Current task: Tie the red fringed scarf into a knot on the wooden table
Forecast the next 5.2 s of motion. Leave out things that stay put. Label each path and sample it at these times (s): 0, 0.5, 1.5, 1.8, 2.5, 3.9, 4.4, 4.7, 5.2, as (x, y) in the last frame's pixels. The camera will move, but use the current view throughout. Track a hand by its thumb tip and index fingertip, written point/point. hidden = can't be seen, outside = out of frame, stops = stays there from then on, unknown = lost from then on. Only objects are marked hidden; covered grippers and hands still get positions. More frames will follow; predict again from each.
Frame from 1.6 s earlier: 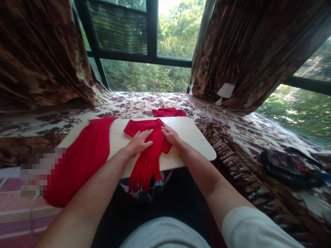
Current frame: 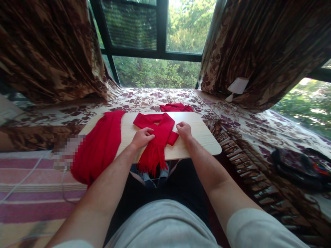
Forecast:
left hand: (154, 136)/(153, 132) (150, 145)/(153, 134) (151, 148)/(149, 150) (150, 148)/(149, 150) (151, 148)/(149, 149) (151, 148)/(150, 149) (142, 142)/(142, 141) (152, 143)/(148, 144) (153, 144)/(151, 144)
right hand: (178, 126)/(176, 127) (178, 126)/(176, 127) (161, 154)/(156, 155) (154, 163)/(149, 161) (161, 160)/(151, 156) (156, 160)/(150, 158) (171, 134)/(168, 135) stops

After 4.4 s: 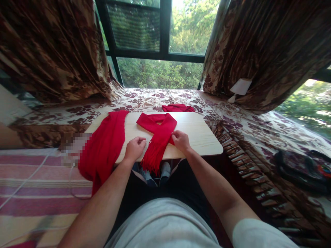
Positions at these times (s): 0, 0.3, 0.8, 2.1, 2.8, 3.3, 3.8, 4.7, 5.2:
red fringed scarf: (160, 135) (160, 134) (160, 134) (160, 133) (168, 127) (170, 126) (171, 127) (169, 130) (169, 129)
left hand: (145, 141)/(145, 140) (155, 142)/(151, 143) (156, 143)/(154, 143) (155, 138)/(157, 137) (162, 130)/(165, 128) (166, 133)/(168, 131) (166, 135)/(170, 133) (162, 135)/(160, 138) (167, 139)/(164, 140)
right hand: (173, 134)/(171, 134) (174, 134)/(171, 134) (173, 135)/(171, 135) (164, 132)/(155, 141) (176, 117)/(172, 118) (180, 122)/(176, 122) (183, 123)/(177, 124) stops

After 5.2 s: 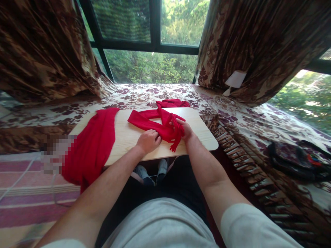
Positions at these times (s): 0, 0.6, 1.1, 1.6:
left hand: (160, 137)/(158, 138) (163, 139)/(160, 137) (164, 135)/(163, 133) (159, 133)/(161, 133)
right hand: (176, 120)/(170, 121) (176, 119)/(171, 121) (175, 120)/(170, 123) (170, 108)/(169, 107)

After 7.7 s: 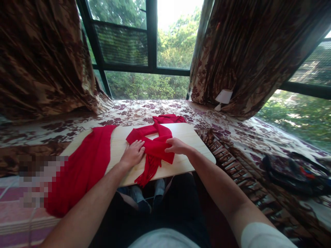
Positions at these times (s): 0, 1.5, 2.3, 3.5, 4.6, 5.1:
left hand: (144, 147)/(145, 141) (140, 149)/(142, 145) (156, 153)/(150, 147) (155, 152)/(152, 150) (153, 159)/(155, 152) (152, 159)/(155, 153)
right hand: (165, 151)/(167, 149) (166, 149)/(167, 148) (166, 149)/(167, 148) (156, 146)/(163, 145) (161, 140)/(157, 139) unknown

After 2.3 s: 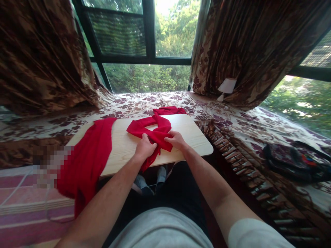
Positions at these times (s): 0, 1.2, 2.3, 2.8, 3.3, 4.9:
left hand: (156, 143)/(150, 138) (154, 142)/(152, 140) (152, 148)/(154, 142) (151, 148)/(154, 143) stops
right hand: (165, 139)/(166, 138) (154, 137)/(162, 136) (160, 131)/(157, 130) unknown

